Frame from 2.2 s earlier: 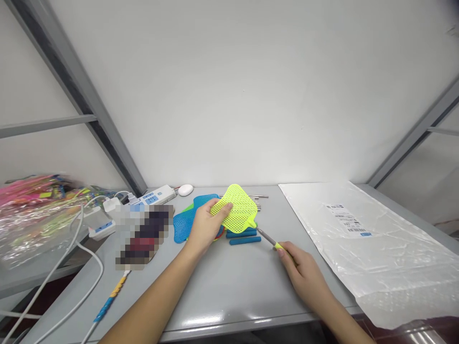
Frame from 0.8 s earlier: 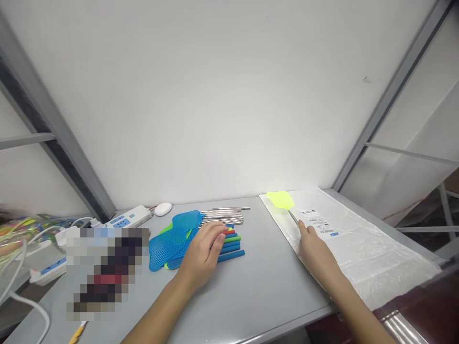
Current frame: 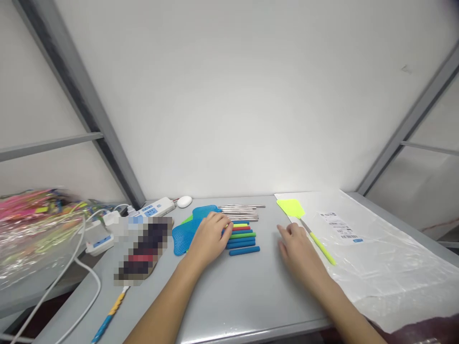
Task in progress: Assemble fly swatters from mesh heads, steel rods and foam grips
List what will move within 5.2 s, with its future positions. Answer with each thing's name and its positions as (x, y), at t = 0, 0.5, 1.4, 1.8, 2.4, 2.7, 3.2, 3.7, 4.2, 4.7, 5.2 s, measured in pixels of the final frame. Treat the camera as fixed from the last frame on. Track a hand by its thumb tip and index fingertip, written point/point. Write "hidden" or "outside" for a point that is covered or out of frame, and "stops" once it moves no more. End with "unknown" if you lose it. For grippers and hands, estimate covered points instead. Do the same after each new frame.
telescopic steel rod: (245, 206) (238, 208) (255, 181) (297, 220) (286, 214) (280, 212) (262, 216) (251, 213) (248, 227) (251, 236) (259, 238)
blue foam grip: (245, 250) (245, 250) (246, 252) (270, 262) (256, 251) (255, 249) (250, 244) (256, 247) (260, 252) (254, 262) (256, 262)
left hand: (232, 225)/(234, 229) (213, 221)/(214, 222) (241, 244)/(238, 242) (268, 268)/(265, 266) (261, 251)/(262, 258) (259, 251)/(257, 258) (253, 245)/(258, 246) (259, 245)/(265, 258) (264, 258)/(270, 258) (234, 241)/(243, 243) (234, 236)/(238, 237)
right hand: (284, 241)/(279, 229) (249, 205)/(250, 202) (258, 193)/(265, 199) (286, 217)/(289, 237) (271, 214)/(271, 237) (268, 214)/(267, 234) (248, 223)/(248, 229) (255, 200)/(251, 218) (252, 215)/(253, 234) (250, 221)/(254, 240) (257, 221)/(260, 241)

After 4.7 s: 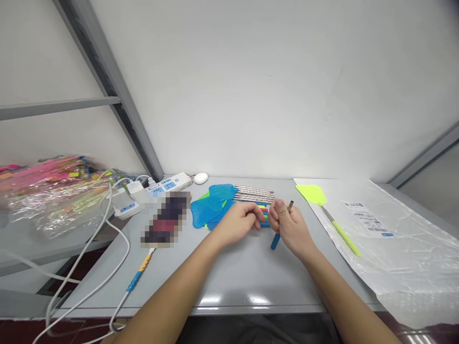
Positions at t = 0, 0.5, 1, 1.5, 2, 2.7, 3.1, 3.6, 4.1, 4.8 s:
telescopic steel rod: (286, 214) (291, 217) (265, 202) (205, 206) (214, 207) (262, 241) (264, 241) (265, 243) (267, 250) (264, 251)
blue foam grip: (275, 241) (278, 241) (253, 241) (209, 238) (210, 242) hidden hidden hidden hidden hidden
blue mesh swatter head: (207, 210) (207, 210) (207, 210) (202, 212) (203, 191) (317, 231) (324, 232) (320, 233) (323, 243) (318, 242)
left hand: (253, 219)/(263, 221) (255, 213)/(259, 215) (272, 227)/(269, 235) (212, 216)/(215, 229) (219, 218)/(223, 234) (252, 250)/(254, 244) (254, 249)/(255, 242) (252, 251)/(254, 243) (253, 255)/(256, 244) (255, 257)/(250, 248)
right hand: (277, 199)/(278, 220) (284, 201)/(284, 221) (262, 180)/(254, 199) (204, 216)/(207, 200) (208, 186)/(216, 193) (324, 243)/(312, 258) (324, 248)/(310, 261) (318, 246)/(304, 262) (309, 247)/(309, 255) (302, 249)/(306, 261)

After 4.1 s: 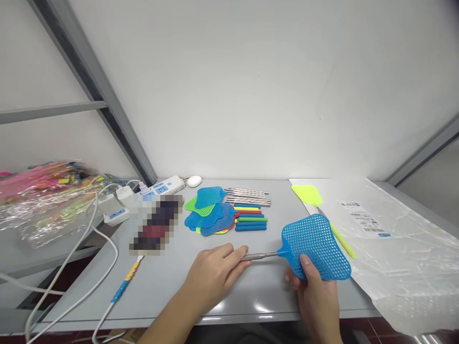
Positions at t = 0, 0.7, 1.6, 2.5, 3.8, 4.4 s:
telescopic steel rod: (258, 256) (255, 258) (260, 269) (263, 247) (243, 231) (260, 249)
blue foam grip: hidden hidden hidden hidden (263, 262) (301, 332)
blue mesh swatter head: (315, 248) (309, 248) (311, 249) (311, 236) (201, 165) (229, 197)
left hand: (243, 262)/(247, 250) (244, 264)/(241, 255) (246, 275)/(238, 292) (257, 251)/(252, 264) (222, 196)/(235, 200) (252, 229)/(263, 233)
right hand: (301, 253)/(302, 260) (294, 255)/(299, 267) (289, 260)/(290, 277) (287, 241)/(280, 265) (258, 264)/(257, 281) (264, 255)/(263, 277)

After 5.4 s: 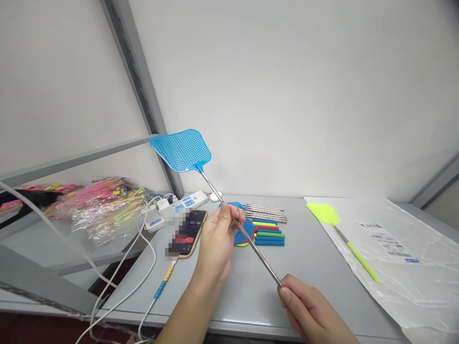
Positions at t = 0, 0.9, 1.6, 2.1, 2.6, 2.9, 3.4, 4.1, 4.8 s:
telescopic steel rod: (242, 230) (248, 213) (259, 164) (254, 152) (249, 162) (280, 175) (265, 199) (297, 236) (290, 246)
blue foam grip: hidden hidden hidden (335, 269) (330, 272) (336, 268) (329, 275) (329, 277) (324, 281)
blue mesh swatter head: (181, 151) (173, 113) (187, 58) (170, 34) (164, 47) (223, 71) (185, 123) (235, 182) (228, 207)
left hand: (228, 203)/(237, 217) (249, 212)/(261, 231) (276, 192)/(284, 209) (260, 162)/(266, 172) (273, 192)/(278, 205) (317, 230)/(326, 245) (245, 180)/(257, 182) (266, 206)/(276, 218) (220, 199)/(222, 194)
right hand: (279, 288)/(290, 314) (300, 302)/(308, 326) (308, 262)/(309, 275) (323, 270)/(330, 288) (317, 271)/(329, 290) (323, 269)/(331, 288) (315, 273)/(328, 291) (314, 274)/(327, 291) (308, 277)/(321, 294)

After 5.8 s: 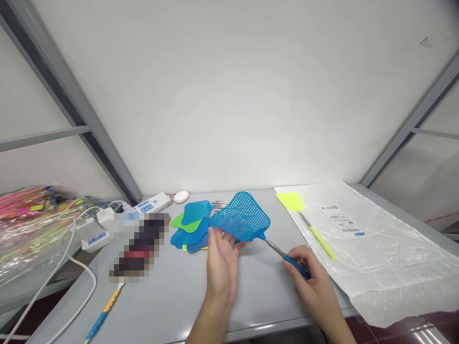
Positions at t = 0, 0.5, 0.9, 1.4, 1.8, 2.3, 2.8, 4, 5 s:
telescopic steel rod: (275, 248) (284, 236) (318, 215) (303, 213) (300, 215) stops
blue foam grip: (296, 266) (296, 253) (331, 230) (312, 221) (309, 225) (312, 227) (319, 237) stops
blue mesh swatter head: (241, 217) (261, 201) (300, 193) (289, 194) (286, 197) (288, 197) (285, 199) stops
telescopic steel rod: hidden hidden hidden hidden hidden (233, 202) (227, 203) (266, 180) (294, 234)
blue foam grip: (236, 241) (236, 241) (236, 241) (236, 241) (236, 241) (236, 241) (236, 241) (243, 258) (249, 269)
left hand: (214, 226)/(229, 216) (218, 227)/(239, 223) (251, 236)/(263, 239) (263, 250)/(269, 249) (268, 257)/(273, 261) (234, 252)/(239, 253) (230, 268)/(239, 260) (241, 265)/(242, 258) (253, 270)/(256, 271)
right hand: (289, 261)/(288, 258) (297, 254)/(293, 249) (327, 227)/(325, 224) (314, 223)/(310, 220) (311, 225)/(309, 222) (311, 223)/(311, 218) (241, 196)/(242, 199) (259, 187)/(256, 192) (295, 220)/(287, 241)

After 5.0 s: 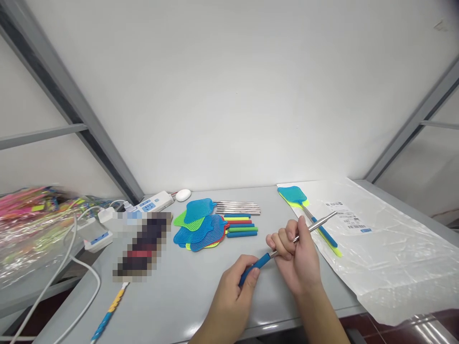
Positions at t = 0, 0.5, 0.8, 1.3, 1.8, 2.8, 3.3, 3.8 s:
telescopic steel rod: (305, 233) (283, 240) (259, 234) (248, 250) (231, 267) (248, 261) (250, 261) (244, 268)
blue foam grip: (255, 268) (247, 269) (226, 260) (213, 261) (195, 262) (222, 261) (218, 259) (216, 264)
left hand: (259, 269)/(261, 270) (252, 271)/(259, 260) (235, 262)/(240, 250) (214, 268)/(225, 255) (182, 230)/(195, 235) (227, 250)/(230, 246) (194, 237)/(201, 231) (210, 268)/(221, 266)
right hand: (302, 217)/(293, 239) (271, 229)/(258, 241) (273, 234)/(261, 233) (267, 251)/(271, 260) (251, 273)/(256, 286) (257, 262)/(263, 277) (258, 262)/(260, 273) (256, 266)/(259, 276)

